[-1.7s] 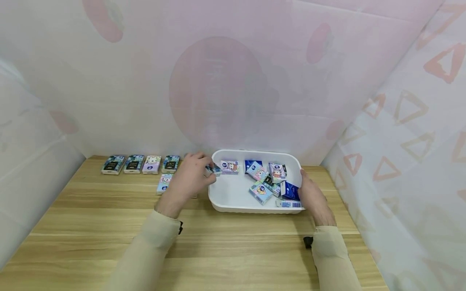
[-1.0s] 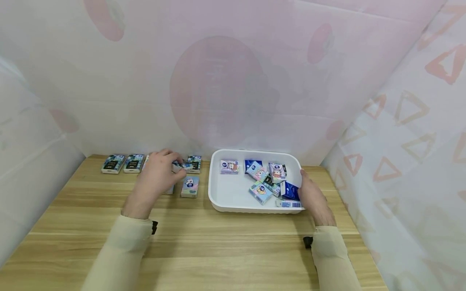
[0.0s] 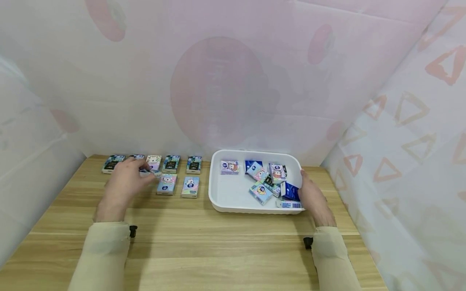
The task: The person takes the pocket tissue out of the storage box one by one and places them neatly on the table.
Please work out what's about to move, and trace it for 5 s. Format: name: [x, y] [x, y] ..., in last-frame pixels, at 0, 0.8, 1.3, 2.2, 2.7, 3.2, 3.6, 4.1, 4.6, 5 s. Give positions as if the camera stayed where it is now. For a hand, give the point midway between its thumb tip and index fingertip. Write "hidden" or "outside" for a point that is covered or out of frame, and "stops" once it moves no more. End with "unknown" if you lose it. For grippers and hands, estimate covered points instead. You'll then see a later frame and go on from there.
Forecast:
green and black floral tissue pack: [150, 173] [148, 179] [148, 181] stops
left hand: [147, 174] [143, 183] [144, 187] [169, 172] [200, 172] [227, 179] [244, 188] [255, 195] [260, 196] [261, 194]

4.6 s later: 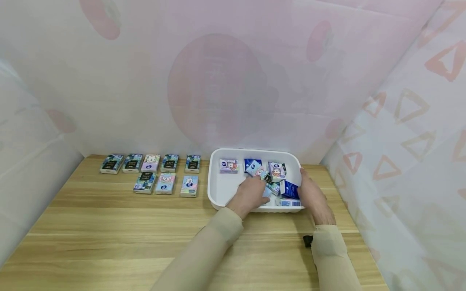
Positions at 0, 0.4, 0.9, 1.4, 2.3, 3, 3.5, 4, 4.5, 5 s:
light blue tissue pack with orange cartoon: [265, 192] [267, 193] [266, 193] [262, 189] [254, 180] [235, 171] [217, 164] [190, 160] [162, 162] [137, 166]
left hand: [259, 195] [260, 193] [258, 191] [257, 183] [247, 182] [230, 172] [211, 165] [185, 160] [158, 163] [133, 166]

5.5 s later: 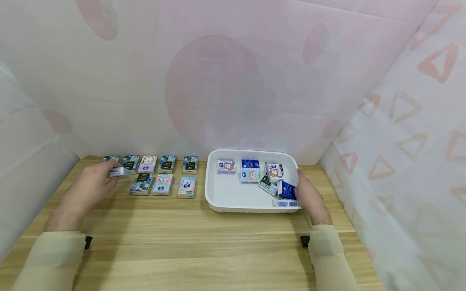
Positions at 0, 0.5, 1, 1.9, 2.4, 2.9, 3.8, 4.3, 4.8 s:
light blue tissue pack with orange cartoon: [119, 172] [119, 182] stops
left hand: [113, 172] [111, 183] [112, 184] [116, 187] [132, 178] [163, 173] [214, 179] [239, 187] [258, 195]

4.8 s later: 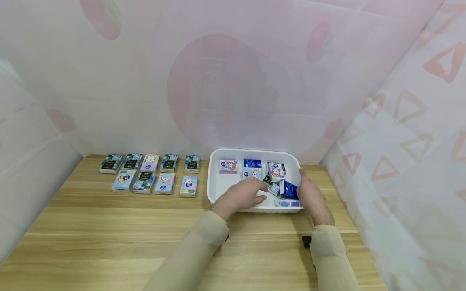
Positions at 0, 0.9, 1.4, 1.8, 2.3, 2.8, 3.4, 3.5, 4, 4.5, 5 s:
pastel blue and pink tissue pack: [288, 204] [289, 203] [289, 203] [283, 201] [270, 195] [254, 187] [234, 178] [229, 175] [206, 168] [179, 163] [154, 163]
left hand: [260, 194] [278, 202] [278, 202] [272, 200] [262, 195] [247, 185] [226, 176] [221, 174] [198, 167] [171, 162] [146, 161]

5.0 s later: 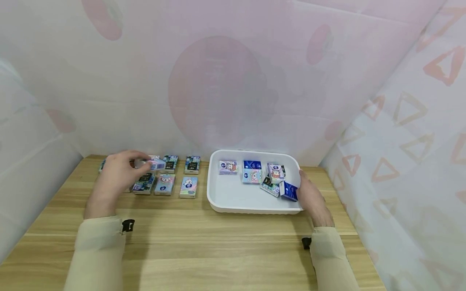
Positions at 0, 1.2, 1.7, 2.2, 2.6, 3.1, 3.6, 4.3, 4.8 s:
pastel blue and pink tissue pack: [154, 163] [106, 170] [107, 177] [105, 179] stops
left hand: [146, 162] [96, 167] [96, 174] [100, 179] [99, 181] [113, 167] [150, 164] [199, 168] [229, 176]

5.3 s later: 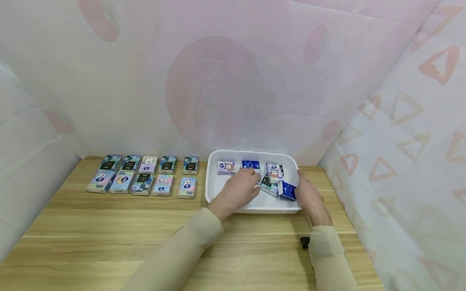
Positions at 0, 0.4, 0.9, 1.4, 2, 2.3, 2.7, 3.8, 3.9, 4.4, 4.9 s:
dark blue tissue pack: [287, 191] [287, 191] [289, 192] [289, 192] [284, 191] [276, 187] [264, 182] [224, 175] [220, 174] [199, 178] [187, 190]
left hand: [253, 184] [267, 189] [278, 191] [280, 191] [274, 189] [269, 186] [258, 181] [217, 174] [212, 173] [192, 177] [182, 188]

